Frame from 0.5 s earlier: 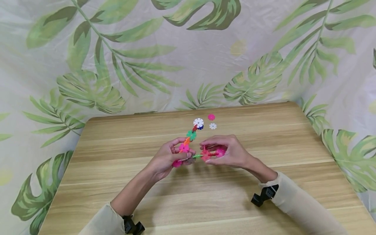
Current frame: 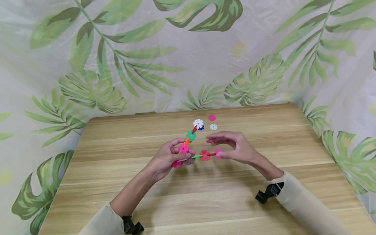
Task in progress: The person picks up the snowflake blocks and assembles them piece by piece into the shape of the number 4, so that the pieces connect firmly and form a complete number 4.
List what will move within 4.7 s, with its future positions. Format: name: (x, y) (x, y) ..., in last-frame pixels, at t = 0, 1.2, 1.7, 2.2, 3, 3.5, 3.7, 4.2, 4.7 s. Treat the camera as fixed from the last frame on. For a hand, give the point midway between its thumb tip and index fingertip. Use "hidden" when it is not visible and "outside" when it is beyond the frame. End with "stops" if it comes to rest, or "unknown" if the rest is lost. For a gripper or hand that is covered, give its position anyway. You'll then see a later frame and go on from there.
white snowflake block: (213, 127) (213, 127) (213, 126) (215, 126) (211, 130) (208, 135) (206, 137) (205, 139) (205, 141)
right hand: (204, 145) (208, 126) (206, 127) (208, 126) (205, 128) (202, 134) (200, 136) (199, 137) (198, 139)

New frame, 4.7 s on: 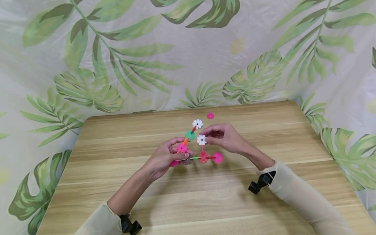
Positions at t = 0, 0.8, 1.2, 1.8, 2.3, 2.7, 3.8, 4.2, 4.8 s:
right hand: (196, 138) (197, 140) (197, 140) (196, 145) (195, 148) (195, 149) (196, 148) (197, 143) (199, 141)

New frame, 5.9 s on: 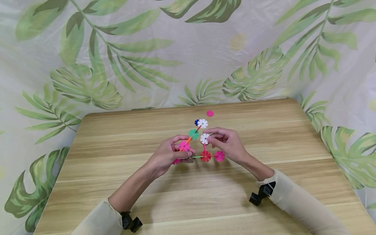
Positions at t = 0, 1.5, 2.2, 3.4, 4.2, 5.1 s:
multicolored snowflake block assembly: (196, 157) (196, 155) (196, 155) (191, 152) (188, 151) (188, 149)
white snowflake block: (205, 138) (204, 139) (204, 140) (196, 137) (193, 135) (192, 133)
left hand: (185, 145) (184, 144) (184, 143) (178, 143) (176, 142) (175, 140)
right hand: (199, 136) (197, 140) (196, 143) (199, 124) (192, 123) (194, 124)

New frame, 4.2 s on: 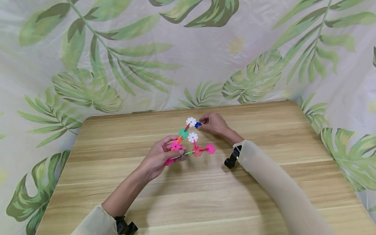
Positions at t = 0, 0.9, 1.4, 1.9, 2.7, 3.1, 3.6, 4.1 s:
multicolored snowflake block assembly: (188, 153) (188, 151) (187, 150) (188, 149) (188, 143) (189, 140) stops
white snowflake block: (193, 137) (192, 136) (191, 134) (191, 133) (188, 127) (188, 125) stops
blue snowflake block: (198, 125) (201, 126) (203, 125) (212, 124) (215, 134) (208, 143) (205, 142) (205, 142)
left hand: (176, 144) (175, 143) (174, 142) (175, 140) (174, 136) (174, 133) stops
right hand: (192, 125) (194, 127) (198, 125) (205, 123) (210, 135) (202, 143) (199, 144) (199, 143)

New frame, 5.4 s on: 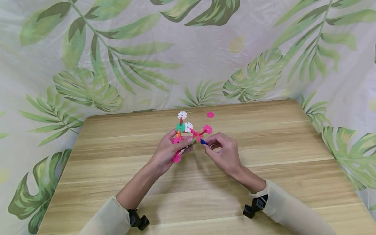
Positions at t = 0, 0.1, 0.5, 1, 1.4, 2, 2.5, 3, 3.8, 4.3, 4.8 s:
right hand: (198, 143) (198, 144) (198, 144) (198, 144) (198, 142) (208, 134) (210, 124) (207, 116) (203, 115) (206, 116) (208, 120)

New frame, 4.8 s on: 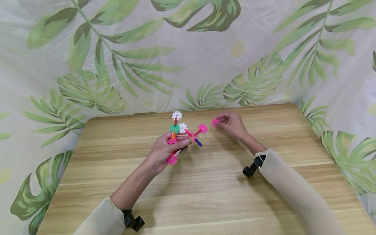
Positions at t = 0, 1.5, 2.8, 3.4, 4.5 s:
multicolored snowflake block assembly: (189, 142) (191, 142) (192, 143) (193, 149) (199, 166)
white snowflake block: (183, 128) (185, 128) (187, 128) (191, 133) (203, 150)
blue snowflake block: (199, 142) (200, 142) (201, 144) (204, 151) (209, 172)
pink snowflake block: (216, 121) (209, 149) (206, 151) (208, 158) (210, 179)
left hand: (181, 138) (182, 138) (183, 139) (186, 144) (194, 159)
right hand: (208, 122) (202, 148) (200, 149) (206, 136) (200, 150)

